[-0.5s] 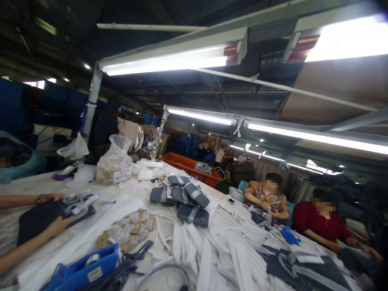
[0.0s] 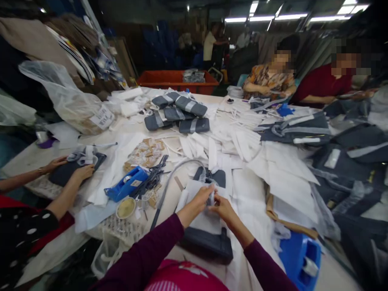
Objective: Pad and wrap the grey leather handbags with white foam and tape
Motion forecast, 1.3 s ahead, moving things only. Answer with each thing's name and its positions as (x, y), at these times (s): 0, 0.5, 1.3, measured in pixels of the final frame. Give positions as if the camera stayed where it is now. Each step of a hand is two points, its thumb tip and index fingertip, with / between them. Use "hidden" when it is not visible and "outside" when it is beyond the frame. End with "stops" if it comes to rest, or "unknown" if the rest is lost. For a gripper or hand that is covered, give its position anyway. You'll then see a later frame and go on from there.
right hand: (211, 206)/(211, 205) (220, 202)/(219, 203) (221, 219)/(228, 213)

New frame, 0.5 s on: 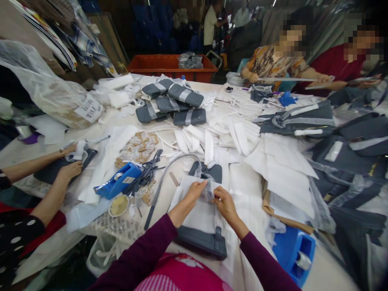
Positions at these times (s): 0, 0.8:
grey strap in clear plastic sleeve: (209, 190) (212, 199)
right hand: (214, 200)/(213, 202) (215, 218)/(223, 211)

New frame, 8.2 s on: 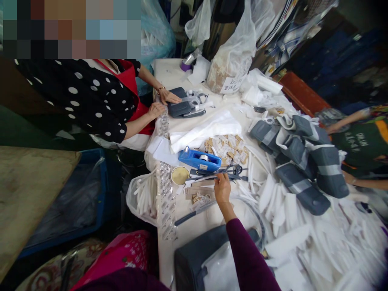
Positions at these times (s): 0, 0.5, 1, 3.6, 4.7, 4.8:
right hand: (219, 180)/(215, 177) (217, 181)/(214, 181) (275, 267)/(267, 257) outside outside outside

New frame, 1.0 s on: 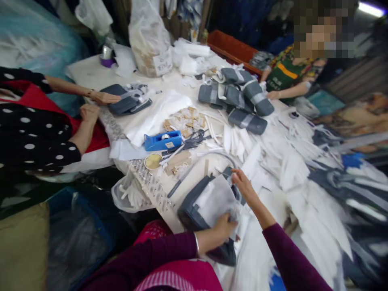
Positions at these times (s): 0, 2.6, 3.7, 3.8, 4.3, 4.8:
grey strap in clear plastic sleeve: (234, 218) (231, 225) (232, 230) (234, 230) (239, 230) (240, 232)
small white foam strip: hidden (232, 235) (231, 235) (232, 235) (241, 224) (244, 227)
left hand: (240, 224)/(237, 220) (240, 229)/(238, 232) unknown
right hand: (233, 176)/(230, 175) (234, 218)/(231, 217) (246, 227)/(232, 225) (249, 229)/(234, 225) (289, 255)/(282, 242) outside

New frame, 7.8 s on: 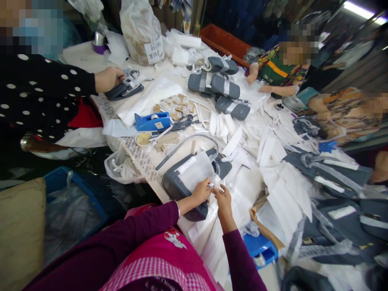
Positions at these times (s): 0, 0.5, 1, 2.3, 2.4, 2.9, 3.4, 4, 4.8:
grey strap in clear plastic sleeve: (214, 185) (211, 190) (202, 182) (202, 182) hidden hidden hidden hidden hidden
grey strap in clear plastic sleeve: (188, 138) (188, 138) (188, 138) (208, 136) (207, 134) (206, 146) (207, 146) (212, 148) (211, 155)
left hand: (213, 189)/(212, 187) (214, 183)/(212, 185) (184, 147)/(185, 143) (189, 151)/(190, 155) (194, 145)/(196, 149) (197, 147)/(200, 150) (194, 152)/(197, 152) (199, 152)/(205, 151) (206, 156)/(212, 158)
right hand: (215, 187)/(219, 185) (213, 187)/(215, 184) (219, 179)/(224, 177) (207, 148)/(204, 150) (200, 161)/(192, 165) (201, 163)/(201, 155) (199, 159)/(192, 156) (199, 159)/(197, 167) (196, 167)/(196, 166)

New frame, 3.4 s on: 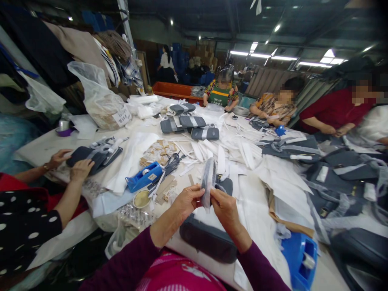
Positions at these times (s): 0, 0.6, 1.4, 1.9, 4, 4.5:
grey strap in clear plastic sleeve: (209, 178) (213, 176) (213, 182) (216, 178) (209, 187) (212, 191)
left hand: (207, 192)/(208, 189) (210, 189)/(212, 184) (217, 189)/(220, 188) (217, 187)/(217, 183) (212, 179)/(213, 189) (214, 184)/(213, 192)
right hand: (212, 195)/(206, 195) (212, 194)/(214, 203) (212, 202)/(211, 202) (210, 198)/(210, 195) (207, 197)/(206, 193) (209, 197)/(208, 197)

